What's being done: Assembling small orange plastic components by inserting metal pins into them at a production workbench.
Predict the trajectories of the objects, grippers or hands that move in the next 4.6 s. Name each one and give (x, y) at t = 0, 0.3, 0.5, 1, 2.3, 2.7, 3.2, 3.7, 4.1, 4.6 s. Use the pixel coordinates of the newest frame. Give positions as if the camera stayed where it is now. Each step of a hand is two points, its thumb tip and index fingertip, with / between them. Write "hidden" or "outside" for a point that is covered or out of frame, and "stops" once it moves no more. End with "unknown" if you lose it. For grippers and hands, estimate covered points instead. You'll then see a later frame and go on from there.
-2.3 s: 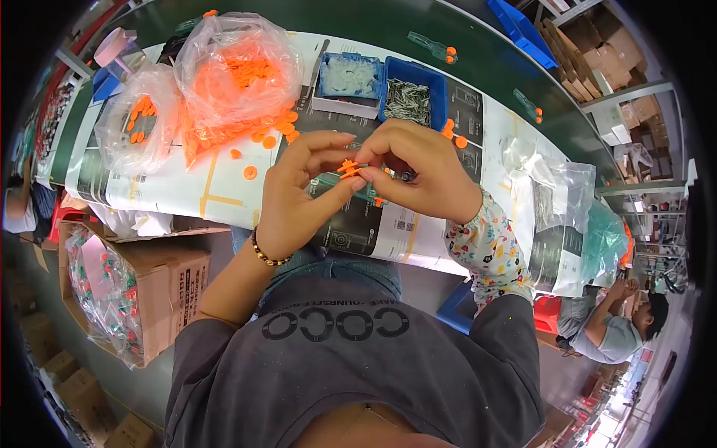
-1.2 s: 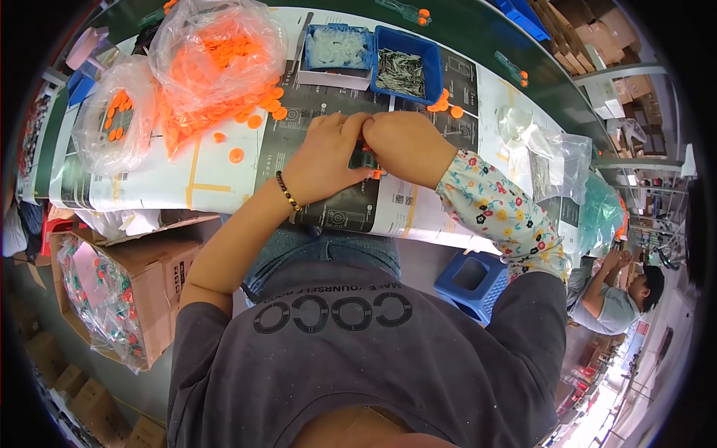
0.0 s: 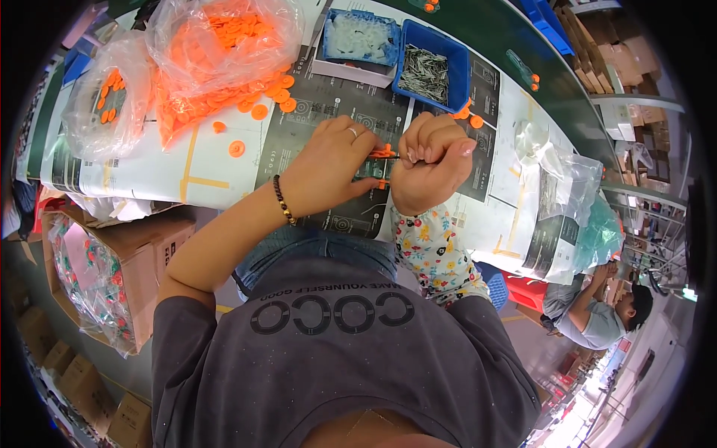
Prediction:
translucent green toy body: (371, 169) (371, 169) (372, 167) outside hidden hidden hidden hidden hidden hidden
orange double wheel with pin: (382, 151) (391, 148) (397, 146) outside outside stops
orange plastic disc: hidden hidden hidden hidden hidden hidden hidden (194, 85) (253, 107) (324, 72)
dark metal hand tool: (395, 158) hidden hidden hidden hidden hidden hidden hidden hidden (418, 83)
left hand: (371, 182)/(378, 149) (368, 178)/(376, 148) (364, 172)/(380, 137) outside (117, 104)/(114, 106) (120, 113)/(114, 107) (112, 110)/(107, 108) (195, 85)/(199, 63) (241, 108)/(244, 96) (302, 72)/(317, 64)
right hand: (476, 140)/(433, 155) (435, 142)/(407, 159) (447, 133)/(419, 143) (467, 134)/(458, 145) (446, 81)/(448, 80) (449, 78)/(452, 77) (429, 69)/(432, 70) (403, 35)/(409, 37) (394, 12)/(403, 13) (355, 64)/(358, 63)

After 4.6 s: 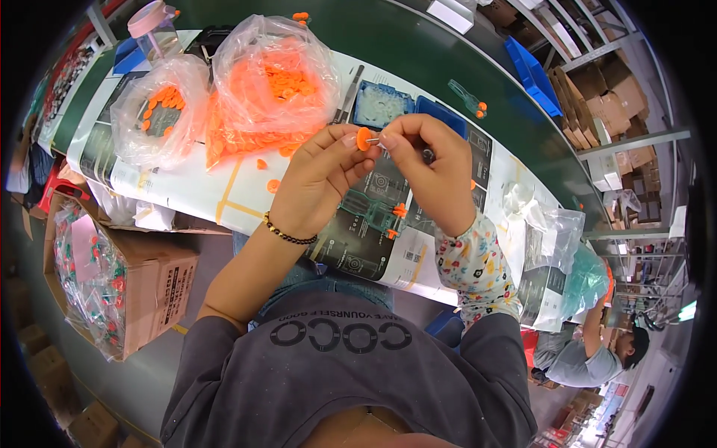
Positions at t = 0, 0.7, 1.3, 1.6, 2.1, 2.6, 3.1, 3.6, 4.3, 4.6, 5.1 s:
orange plastic disc: (363, 139) (367, 149) (410, 171) (420, 165) (398, 168) (390, 175) (392, 201) (406, 195) (390, 208) stops
orange plastic disc: hidden hidden hidden (287, 57) (385, 161) (384, 172) (393, 196) (406, 192) (390, 205) stops
metal pin: (375, 140) (375, 149) (413, 172) (424, 165) (402, 170) hidden hidden hidden hidden hidden hidden
dark metal hand tool: (428, 155) (424, 173) (454, 190) (461, 187) (434, 204) (422, 210) (435, 219) (456, 205) (419, 198) (408, 211) (399, 208)
left hand: (348, 136)/(358, 132) (353, 148)/(361, 140) (274, 86)/(271, 83) (288, 62)/(295, 50) (368, 154)/(377, 151) (366, 159)/(375, 160) (385, 186)/(391, 183) (406, 215)/(402, 186) (382, 226)/(390, 189) (380, 227)/(386, 202) (379, 233)/(384, 208)
right hand: (387, 137)/(388, 136) (384, 150)/(387, 145) (421, 169)/(415, 170) (431, 163)/(426, 163) (404, 173)/(409, 170) (394, 182)/(399, 179) (399, 207)/(404, 192) (415, 204)/(416, 196) (397, 192)/(405, 196) (463, 186)/(433, 207) (460, 199)/(426, 214)

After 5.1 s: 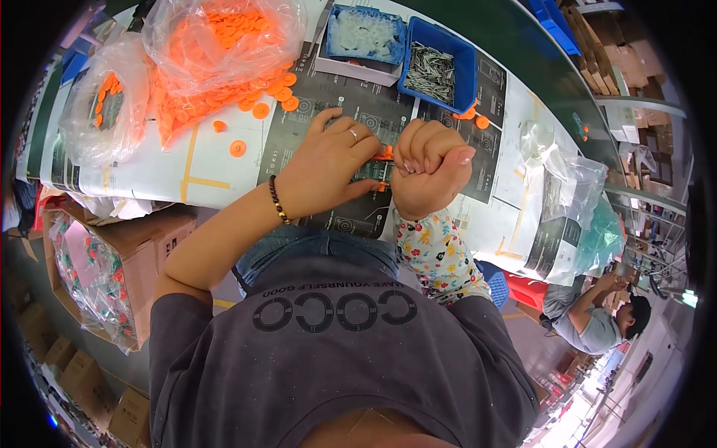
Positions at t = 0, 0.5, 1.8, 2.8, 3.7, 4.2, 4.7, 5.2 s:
translucent green toy body: (373, 171) (368, 152) hidden hidden hidden hidden hidden hidden
translucent green toy body: outside outside (380, 170) (367, 165) stops
orange plastic disc: (383, 152) (383, 135) hidden hidden hidden hidden hidden hidden
orange plastic disc: (383, 149) (383, 131) hidden hidden hidden hidden hidden hidden
orange plastic disc: hidden hidden hidden hidden (224, 113) (334, 96) (330, 107) (369, 125)
metal pin: hidden hidden hidden hidden (363, 23) (346, 101) (342, 113) (374, 127)
dark metal hand tool: (391, 160) hidden hidden hidden hidden (419, 136) (407, 154) (432, 150)
left hand: (371, 183)/(375, 154) (355, 167)/(374, 126) (357, 161)/(384, 135) (114, 97)/(111, 100) (215, 123)/(209, 114) (302, 100)/(321, 84) (313, 120)/(321, 97) (228, 30)/(227, 25)
right hand: (474, 149)/(428, 166) (518, 129)/(485, 143) (437, 78)/(443, 74) (447, 78)/(449, 78) (371, 17)/(373, 16) (361, 107)/(369, 102) (361, 120)/(368, 115) (381, 135)/(386, 133)

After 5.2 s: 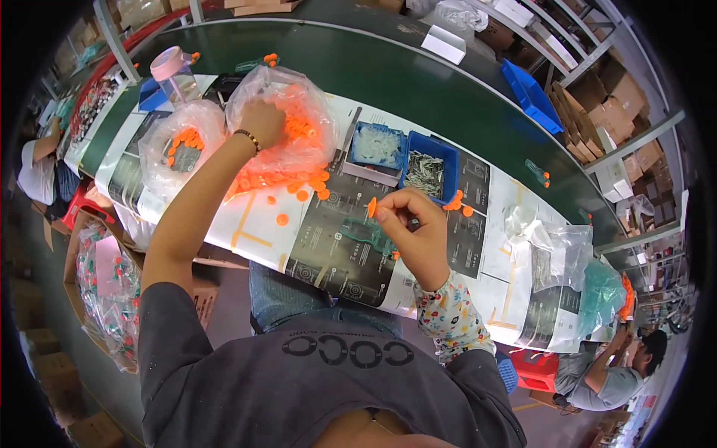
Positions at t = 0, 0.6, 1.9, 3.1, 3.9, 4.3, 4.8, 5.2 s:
translucent green toy body: (369, 235) (369, 235) (369, 235) (369, 235) (369, 235) (369, 235) (371, 98) (343, 92)
orange plastic disc: (372, 207) (381, 196) (379, 220) (389, 233) (389, 233) (391, 161) (391, 95) (377, 91)
orange plastic disc: hidden (367, 172) (379, 215) (390, 230) (390, 230) (392, 158) (391, 93) (377, 89)
dark metal hand tool: (412, 223) (418, 224) (426, 224) (417, 215) (395, 232) hidden hidden hidden
left hand: (280, 128)/(279, 124) (358, 173)/(358, 172) (377, 231)/(378, 207) (380, 250)/(388, 212) (377, 254)/(384, 230) (377, 251)/(386, 225) (385, 104)/(393, 77) (391, 105)/(400, 89)
right hand: (379, 214)/(383, 213) (385, 203)/(392, 201) (390, 224)/(392, 213) (401, 210)/(406, 218) (444, 208)/(418, 231) (424, 215)/(407, 236) (452, 211)/(445, 226) (436, 204)/(437, 210)

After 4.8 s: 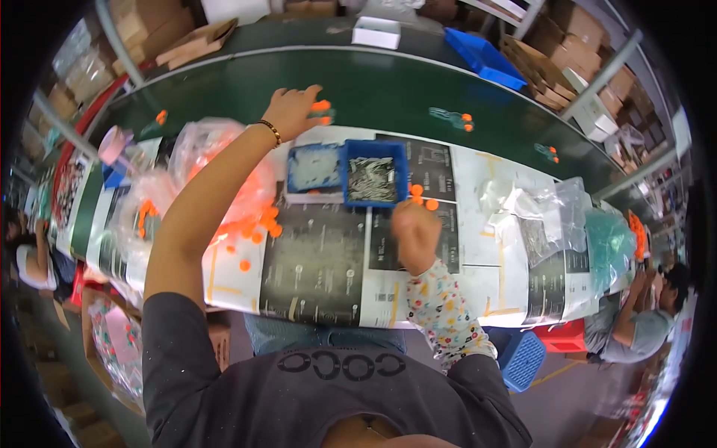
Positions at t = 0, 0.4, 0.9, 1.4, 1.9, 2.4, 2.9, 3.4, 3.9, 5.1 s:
translucent green toy body: (307, 114) (288, 114) (288, 114) (288, 114) (288, 114) (288, 114) (288, 114) (288, 114) (288, 114) hidden
translucent green toy body: (450, 118) (450, 118) (430, 114) (426, 97) (307, 279) (314, 280) stops
orange plastic disc: (320, 106) (301, 109) (269, 115) stops
orange plastic disc: (320, 104) (301, 107) (269, 114) stops
orange plastic disc: hidden hidden hidden hidden hidden hidden (190, 238) (230, 255) (268, 217) (312, 230)
metal pin: hidden hidden hidden hidden hidden hidden hidden (302, 159) (278, 215) (316, 230)
dark metal hand tool: hidden hidden hidden hidden hidden hidden hidden hidden (326, 218) (366, 237)
left hand: (316, 118)/(316, 88) (316, 119)/(321, 100) (140, 265)/(139, 260) (156, 222)/(152, 215) (154, 215)/(154, 209) (154, 219)/(153, 212) (186, 239)/(188, 225) (229, 258)/(231, 239) (251, 221)/(260, 213) (229, 173)/(234, 163)
right hand: (400, 214)/(399, 230) (385, 209)/(389, 214) (440, 117)/(439, 100) (434, 110)/(432, 93) (335, 264)/(325, 243) (375, 177)/(378, 173) (363, 177)/(365, 174) (304, 154)/(308, 153) (289, 208)/(291, 205) (324, 233)/(326, 230)

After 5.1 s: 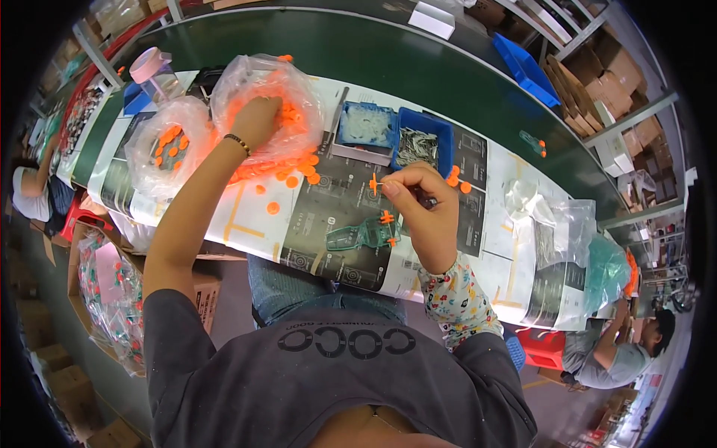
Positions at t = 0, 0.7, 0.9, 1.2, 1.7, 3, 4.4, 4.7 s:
orange plastic disc: (374, 184) (362, 177) (363, 173) (365, 178) (364, 199) hidden (375, 215) (375, 215)
orange plastic disc: hidden (343, 169) (353, 173) (359, 177) (362, 196) hidden (375, 212) (375, 212)
metal pin: (379, 184) (366, 178) (367, 174) hidden hidden hidden hidden hidden
dark metal hand tool: (427, 202) (408, 198) (404, 201) (404, 209) (410, 202) hidden (374, 215) (377, 213)
left hand: (273, 115)/(279, 107) (333, 167)/(340, 159) (339, 169)/(348, 165) (343, 174)/(353, 172) (349, 187)/(356, 187) (383, 244)/(381, 197) (368, 241)/(369, 215) (368, 241)/(370, 217)
right hand: (386, 188)/(387, 187) (374, 181)/(376, 179) (373, 179)/(375, 177) (373, 183)/(376, 182) (375, 202)/(375, 185) (386, 226)/(385, 214) (428, 202)/(400, 221) (433, 204)/(407, 226)

